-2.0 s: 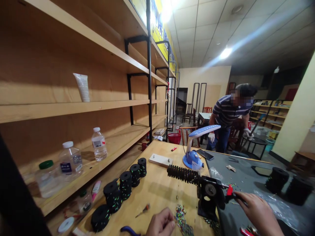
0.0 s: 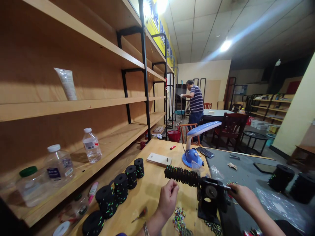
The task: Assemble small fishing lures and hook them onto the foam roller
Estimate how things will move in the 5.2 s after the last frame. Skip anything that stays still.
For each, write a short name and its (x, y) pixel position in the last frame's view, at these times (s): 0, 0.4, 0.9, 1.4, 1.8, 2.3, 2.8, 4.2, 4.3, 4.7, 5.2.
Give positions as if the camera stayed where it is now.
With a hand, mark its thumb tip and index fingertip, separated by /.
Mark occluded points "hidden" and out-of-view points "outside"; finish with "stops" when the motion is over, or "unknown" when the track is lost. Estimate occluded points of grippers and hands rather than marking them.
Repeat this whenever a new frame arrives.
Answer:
black winder crank handle: (230, 190) (228, 197) (230, 207) (230, 213) (231, 212) (232, 209) hidden hidden hidden hidden hidden
left hand: (178, 185)/(177, 191) (178, 181)/(178, 187) (177, 181)/(177, 187) (177, 178)/(178, 185) (178, 177)/(179, 183) (176, 182)/(178, 188) (177, 168)/(179, 172) (173, 165)/(175, 170) (173, 165)/(175, 170) (174, 165)/(176, 171) (176, 171)/(179, 176)
right hand: (231, 191)/(226, 192) (233, 200)/(225, 200) (233, 207)/(228, 210) (236, 216)/(228, 214) (235, 215)/(227, 212) (238, 216)/(229, 206) (230, 201)/(225, 194) (180, 169)/(179, 171) (181, 168)/(179, 170) (185, 166)/(184, 168) (192, 173)/(190, 176)

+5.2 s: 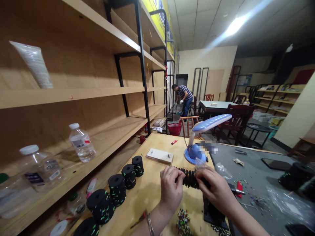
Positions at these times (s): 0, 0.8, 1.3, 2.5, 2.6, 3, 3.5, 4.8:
right hand: (200, 178)/(197, 181) outside (196, 224)/(193, 224) (193, 218)/(190, 221) (193, 218)/(191, 222) (192, 218)/(193, 225) (193, 195)/(194, 199) (186, 175)/(187, 180)

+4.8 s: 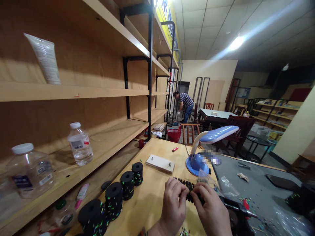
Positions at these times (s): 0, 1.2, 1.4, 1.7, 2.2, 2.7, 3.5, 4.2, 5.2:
left hand: (184, 188)/(188, 197) (183, 186)/(187, 195) (183, 186)/(187, 195) (184, 185)/(188, 194) (184, 185)/(188, 193) (185, 184)/(188, 192) (183, 193)/(186, 200) (181, 190)/(186, 198) (170, 206)/(174, 198)
right hand: (193, 190)/(193, 196) (190, 187)/(191, 194) (191, 186)/(190, 192) (192, 185)/(190, 191) (191, 185)/(190, 190) (195, 185)/(192, 188) (197, 186)/(193, 186) (193, 186)/(190, 184) (196, 209)/(190, 192)

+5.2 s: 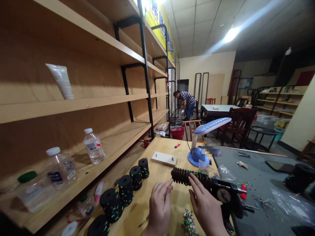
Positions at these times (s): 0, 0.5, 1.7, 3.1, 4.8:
left hand: (169, 187)/(173, 182) (186, 178)/(184, 185) (180, 159)/(178, 164) (183, 190)/(181, 210) outside
right hand: (193, 190)/(188, 177) (196, 203)/(188, 188) (183, 161)/(182, 167) (189, 178)/(192, 190) unknown

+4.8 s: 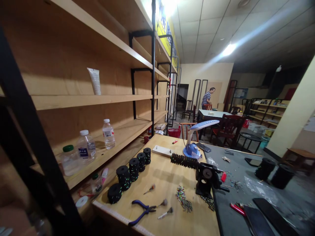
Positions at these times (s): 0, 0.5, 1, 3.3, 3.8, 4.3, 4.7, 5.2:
small orange needle tool: (151, 189) (151, 189) (151, 189) (151, 189) (153, 186) (156, 206) outside outside

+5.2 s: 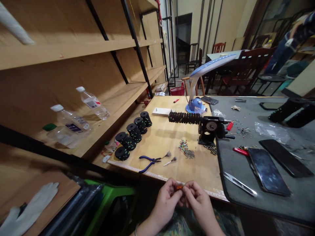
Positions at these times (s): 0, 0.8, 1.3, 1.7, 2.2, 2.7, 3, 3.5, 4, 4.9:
small orange needle tool: (179, 187) (176, 190) (177, 194) (179, 198) (181, 199) (177, 198) (175, 194) (172, 180) (170, 186) (170, 188)
left hand: (185, 189)/(181, 191) (184, 191)/(181, 195) (178, 194)/(180, 197) (178, 199)/(182, 200) (180, 200)/(184, 201) (182, 200)/(184, 203) (182, 194)/(184, 195) (178, 177)/(179, 182) (181, 195)/(180, 189) (180, 189)/(180, 194)
right hand: (184, 186)/(184, 192) (186, 196)/(188, 205) (185, 196)/(187, 206) (186, 193)/(188, 202) (187, 191)/(189, 197) (189, 191)/(190, 198) (186, 194)/(187, 200) (185, 200)/(190, 206) (191, 195)/(193, 202) (179, 191)/(178, 194)

